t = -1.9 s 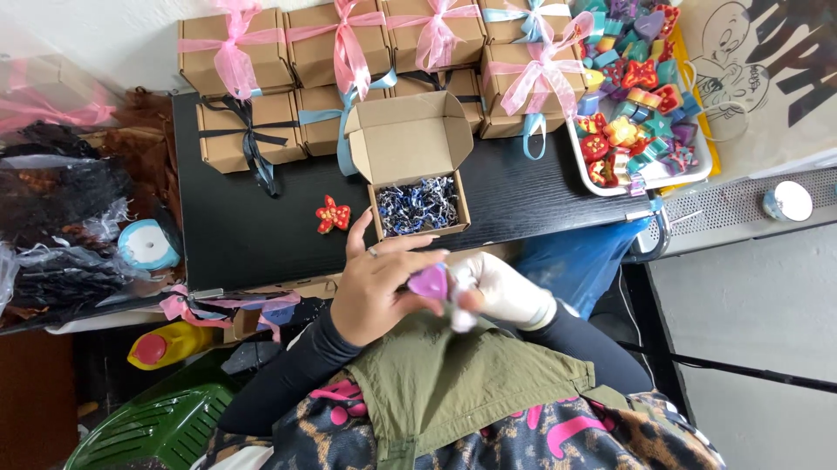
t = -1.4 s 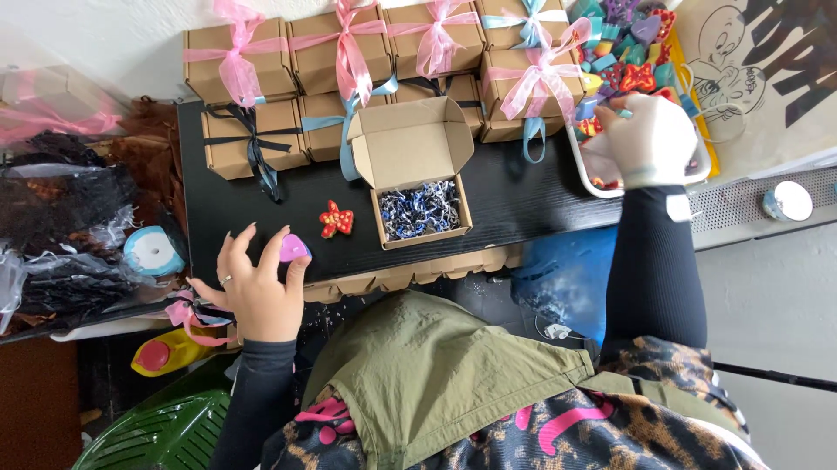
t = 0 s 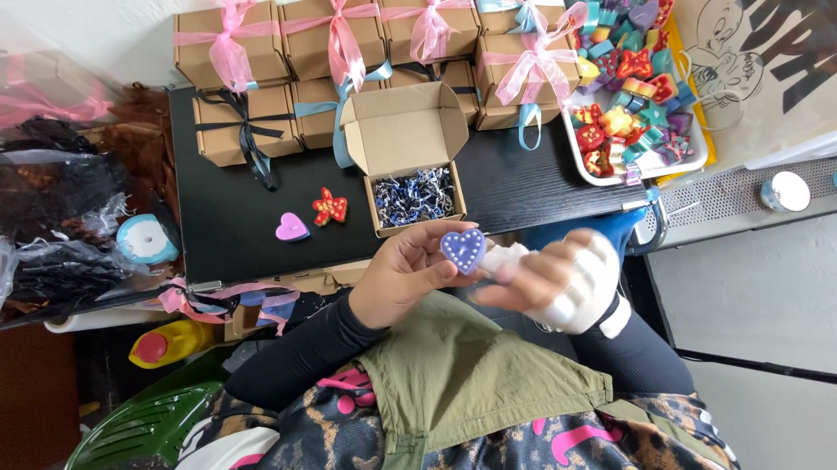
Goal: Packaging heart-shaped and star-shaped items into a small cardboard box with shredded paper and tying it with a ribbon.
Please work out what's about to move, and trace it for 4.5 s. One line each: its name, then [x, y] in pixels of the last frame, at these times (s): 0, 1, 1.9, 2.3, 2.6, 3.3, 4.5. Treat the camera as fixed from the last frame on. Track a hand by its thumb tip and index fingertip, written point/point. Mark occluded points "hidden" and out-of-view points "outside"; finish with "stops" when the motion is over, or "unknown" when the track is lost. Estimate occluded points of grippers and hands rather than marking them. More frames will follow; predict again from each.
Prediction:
blue heart with white dots: [462, 249] [430, 242] [455, 284] [438, 280] [393, 262] [263, 245] [264, 226]
white wiping cloth: [502, 260] [455, 210] [458, 304] [460, 304] [445, 285] [491, 159] [515, 166]
left hand: [455, 270]/[470, 228] [442, 261]/[429, 206] [458, 302]/[470, 261] [447, 321]/[451, 259] [423, 298]/[405, 247] [288, 253]/[257, 235] [98, 193]/[91, 189]
right hand: [478, 292]/[504, 266] [446, 252]/[455, 236] [468, 292]/[427, 259] [458, 287]/[432, 286] [454, 286]/[448, 283] [487, 200]/[493, 170] [500, 179]/[500, 174]

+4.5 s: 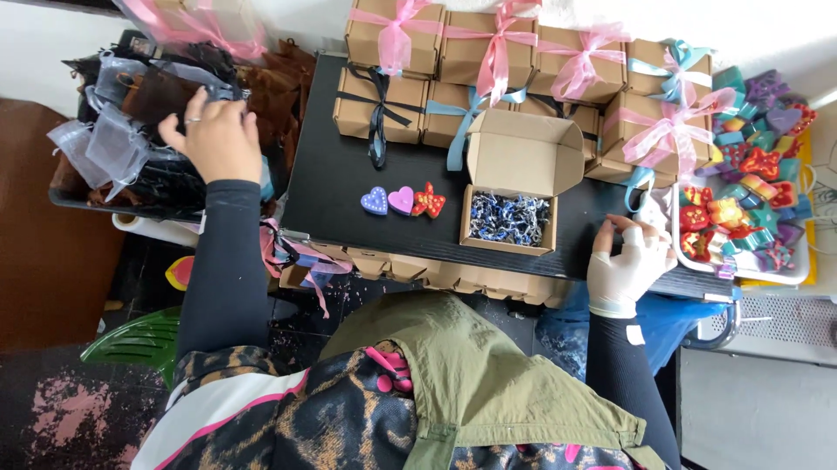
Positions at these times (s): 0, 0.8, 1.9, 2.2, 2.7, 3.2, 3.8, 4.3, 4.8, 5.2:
red star with yellow dots: [428, 201] [428, 201] [428, 201] [428, 201] [428, 201] [428, 201] [461, 207] [485, 233] [508, 231] [501, 250]
black organza drawstring bag: hidden [401, 225] [463, 283] [463, 278] [461, 299] [413, 268] [408, 250] [461, 246] [466, 248] [476, 254]
left hand: [249, 119]/[245, 114] [407, 229]/[400, 209] [469, 302]/[474, 247] [461, 292]/[464, 235] [461, 347]/[486, 264] [434, 284]/[435, 258] [408, 269]/[420, 229] [460, 263]/[468, 228] [460, 262]/[474, 228] [469, 265]/[487, 234]
right hand: [608, 228]/[609, 223] [579, 234]/[587, 227] [485, 327]/[500, 318] [476, 294]/[487, 268] [486, 333]/[505, 323] [442, 229]/[424, 173] [470, 228]/[461, 177] [489, 254]/[492, 200] [511, 245]/[518, 214] [490, 282]/[506, 229]

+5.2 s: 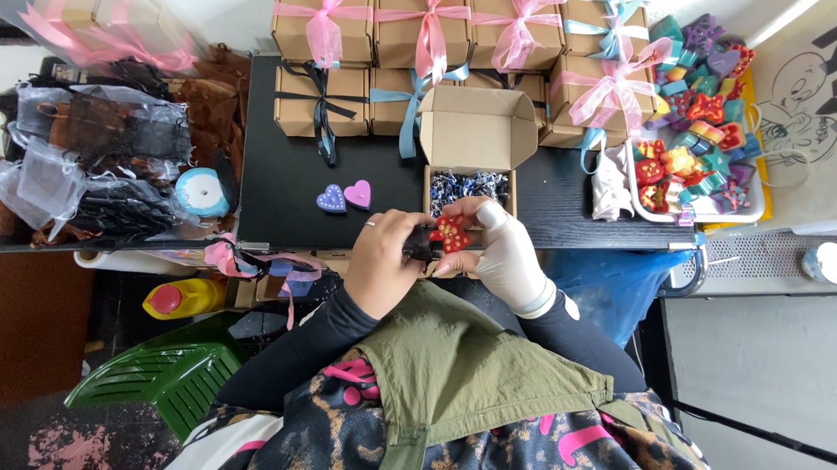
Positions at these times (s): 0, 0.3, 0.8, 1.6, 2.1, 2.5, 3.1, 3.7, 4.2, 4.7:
red star with yellow dots: [450, 234] [452, 238] [456, 233] [444, 231] [457, 224] [473, 248] [457, 240] [452, 242] [454, 246] [448, 241]
black organza drawstring bag: [421, 243] [426, 245] [430, 245] [434, 244] [448, 240] [453, 252] [450, 246] [452, 241] stops
left hand: [417, 255]/[427, 221] [433, 262]/[437, 222] [432, 264]/[442, 218] [464, 260]/[454, 204] [472, 264]/[456, 191] [453, 280]/[470, 219] [474, 273]/[465, 195] [476, 270]/[456, 205] [465, 273]/[458, 212] [426, 231]/[444, 193]
right hand: [438, 269]/[448, 213] [444, 275]/[454, 212] [454, 269]/[463, 207] [459, 253]/[452, 237] [473, 227]/[479, 212] [483, 240]/[481, 229] [465, 242]/[480, 223] [463, 259]/[481, 244] [482, 238]/[500, 230] [485, 262]/[489, 251]

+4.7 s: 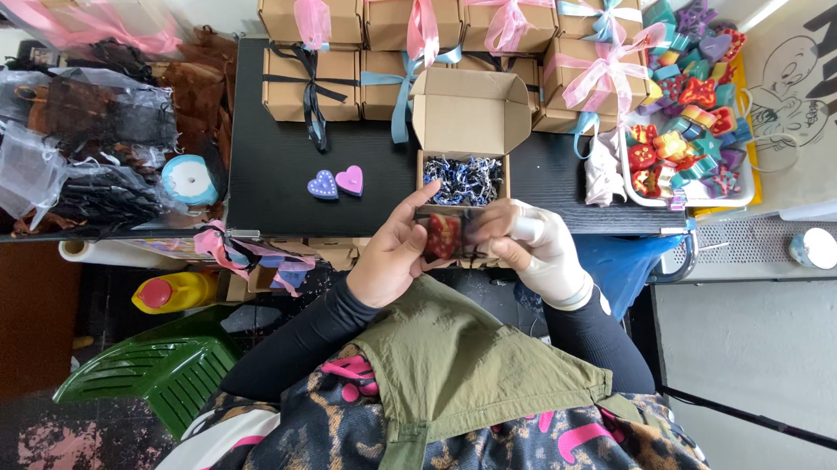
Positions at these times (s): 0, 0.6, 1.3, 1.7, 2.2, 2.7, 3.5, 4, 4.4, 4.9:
red star with yellow dots: [442, 236] [440, 244] [450, 234] [448, 239] [444, 242] [445, 231] [453, 228] [460, 236] [455, 230] [445, 225]
black organza drawstring bag: [450, 236] [450, 245] [460, 235] [457, 239] [453, 242] [454, 231] [460, 227] [468, 234] [464, 228] [456, 229]
left hand: [419, 227]/[437, 187] [428, 213]/[439, 175] [428, 202]/[440, 163] [429, 200]/[427, 160] [423, 202]/[422, 162] [424, 203]/[422, 164] [423, 206]/[435, 178] [434, 218]/[458, 193] [440, 243]/[445, 188] [444, 255]/[441, 197]
right hand: [479, 258]/[483, 246] [469, 265]/[473, 238] [469, 258]/[472, 231] [469, 264]/[463, 229] [461, 274]/[463, 237] [458, 264]/[476, 242] [476, 244]/[494, 231] [493, 243]/[511, 236] [488, 249]/[502, 248] [478, 265]/[494, 255]

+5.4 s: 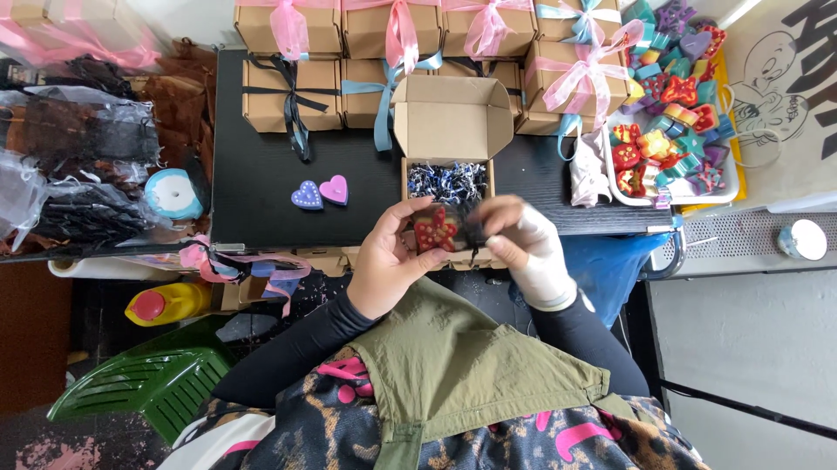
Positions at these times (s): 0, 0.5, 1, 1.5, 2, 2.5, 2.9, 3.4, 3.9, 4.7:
red star with yellow dots: [435, 230] [440, 229] [446, 241] [450, 236] [443, 254] [443, 266] [444, 254] [406, 251] [404, 256] [460, 196]
black organza drawstring bag: [449, 228] [452, 224] [458, 239] [458, 234] [451, 252] [448, 257] [447, 246] [410, 249] [407, 253] [458, 194]
left hand: [441, 255]/[429, 200] [445, 251]/[434, 205] [444, 264]/[424, 190] [444, 262]/[435, 203] [411, 251]/[438, 202] [435, 237]/[451, 236] [438, 233]/[436, 237] [381, 205]/[399, 205] [365, 203]/[383, 204] [431, 228]/[436, 220]
right hand: [472, 255]/[481, 245] [469, 246]/[480, 230] [454, 268]/[475, 229] [449, 267]/[474, 224] [461, 283]/[470, 234] [471, 272]/[482, 258] [469, 243]/[479, 233] [455, 254]/[443, 242] [455, 251]/[453, 217] [456, 173]/[465, 161]

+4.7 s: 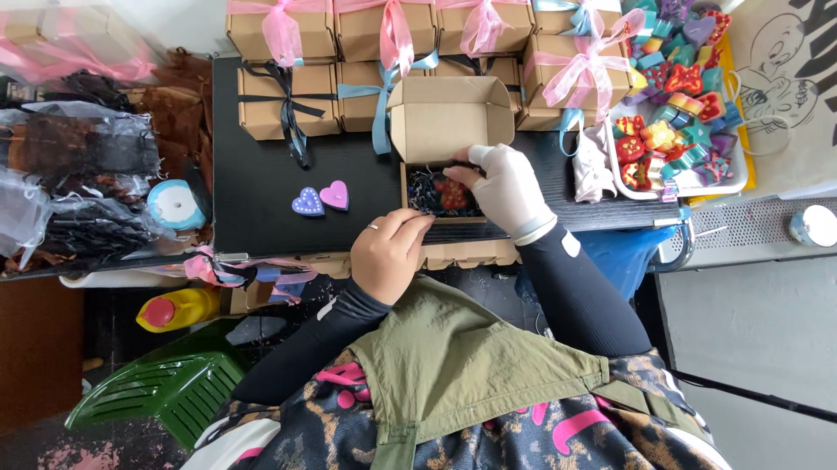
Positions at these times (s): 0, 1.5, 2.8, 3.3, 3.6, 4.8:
pink heart-shaped piece: [335, 196] [335, 196] [434, 267] [438, 268] [435, 265] [446, 267]
red star with yellow dots: [452, 193] [449, 199] [429, 208] stops
black organza drawstring bag: [451, 192] [450, 199] [429, 205] stops
pale grey organza drawstring bag: hidden hidden [49, 125] [92, 132] [129, 134] [396, 300]
open cardboard box with shredded paper: [450, 158] [452, 161] [434, 165] stops
left hand: [425, 227]/[428, 219] [441, 199]/[437, 194] [172, 142]/[151, 136] [156, 138]/[135, 153] [105, 129]/[105, 130] [407, 259]/[402, 250]
right hand: [448, 170]/[456, 158] [458, 234]/[460, 214] [446, 291]/[435, 228] [449, 287]/[437, 252] [445, 282]/[434, 250] [455, 290]/[430, 247]

